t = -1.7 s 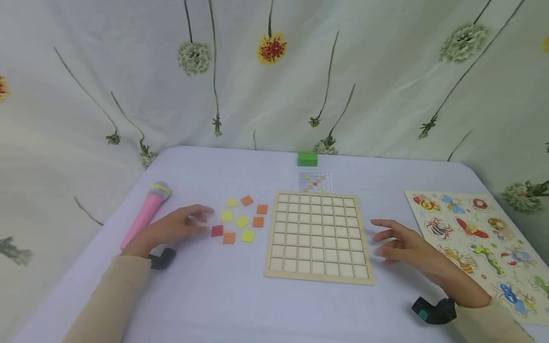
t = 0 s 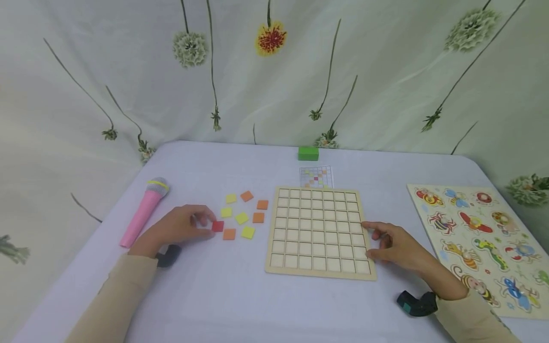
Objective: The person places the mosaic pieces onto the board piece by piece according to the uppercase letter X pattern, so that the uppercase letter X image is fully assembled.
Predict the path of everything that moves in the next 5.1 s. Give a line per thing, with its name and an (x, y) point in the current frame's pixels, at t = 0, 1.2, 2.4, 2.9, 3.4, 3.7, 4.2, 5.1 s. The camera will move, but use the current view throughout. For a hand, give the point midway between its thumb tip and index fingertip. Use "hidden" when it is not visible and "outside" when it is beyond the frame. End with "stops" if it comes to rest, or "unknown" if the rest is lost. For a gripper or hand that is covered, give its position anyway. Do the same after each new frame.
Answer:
yellow square mosaic tile: (226, 212) (227, 211) (262, 200) (279, 199) (287, 199) (291, 200) (294, 201) (295, 202)
left hand: (204, 228) (214, 213) (249, 203) (264, 200) (274, 200) (277, 200) (280, 202) (268, 192)

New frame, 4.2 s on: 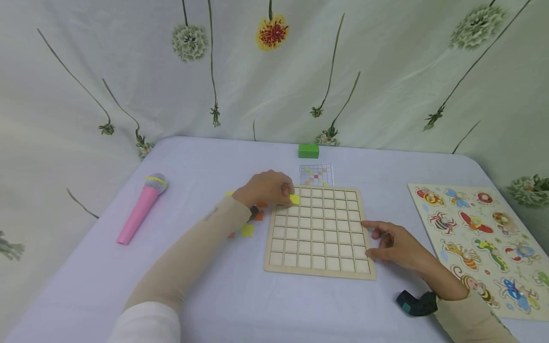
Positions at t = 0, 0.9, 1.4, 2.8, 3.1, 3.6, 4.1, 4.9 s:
orange square mosaic tile: (246, 193) (246, 193) (246, 193) (247, 193) (249, 189) (254, 181) (269, 177) (306, 181)
left hand: (280, 200) (267, 190) (246, 181) (232, 194) (235, 190) (242, 183) (256, 179) (293, 182)

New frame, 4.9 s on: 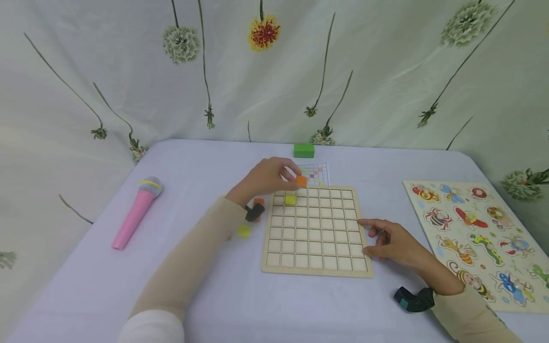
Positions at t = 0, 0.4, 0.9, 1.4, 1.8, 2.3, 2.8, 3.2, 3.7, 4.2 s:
orange square mosaic tile: (301, 181) (315, 191) (331, 200) (337, 201) stops
left hand: (288, 182) (303, 192) (318, 200) (324, 202) (323, 203) (320, 201) (307, 202) (282, 198) (238, 181) (212, 191)

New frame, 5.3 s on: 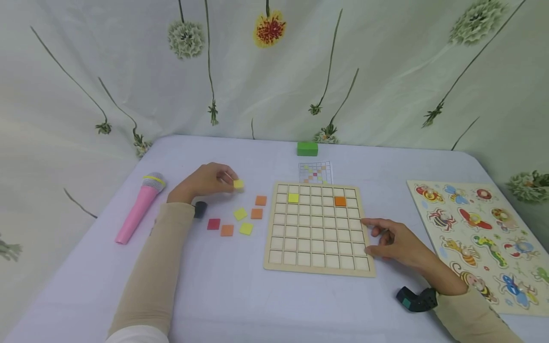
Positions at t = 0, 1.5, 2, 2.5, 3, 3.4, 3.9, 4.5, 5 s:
yellow square mosaic tile: (238, 184) (294, 200) (299, 206) (304, 207) stops
left hand: (224, 186) (280, 201) (286, 206) (288, 206) (288, 207) (283, 200) (261, 190) (247, 198) (244, 196)

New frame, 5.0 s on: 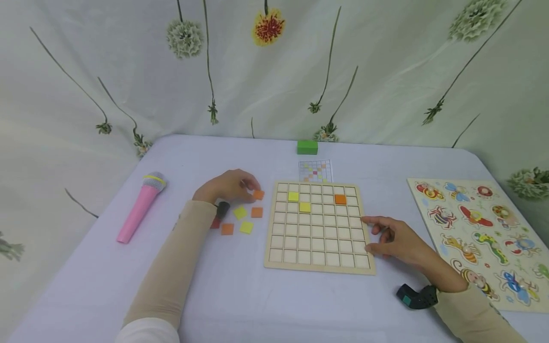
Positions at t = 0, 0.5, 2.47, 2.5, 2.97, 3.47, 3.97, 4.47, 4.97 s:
orange square mosaic tile: (258, 194) (260, 183) (322, 204) (322, 204) (325, 206) (330, 208) stops
left hand: (244, 195) (249, 186) (310, 205) (311, 206) (315, 208) (318, 209) (316, 210) (305, 204) (275, 202)

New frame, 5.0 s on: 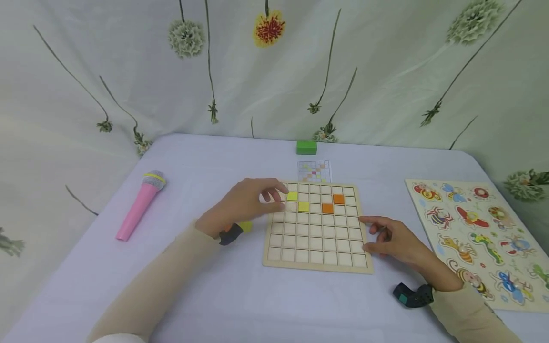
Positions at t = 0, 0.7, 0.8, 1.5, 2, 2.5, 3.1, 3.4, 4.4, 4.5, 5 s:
red square mosaic tile: (213, 221) (213, 221) (213, 221) (214, 220) (215, 220) (227, 210) (257, 206) (272, 205) (309, 215) (310, 215) (314, 217)
left hand: (274, 201) (218, 204) (213, 207) (199, 222) (200, 221) (212, 213) (243, 209) (257, 207) (294, 215) stops

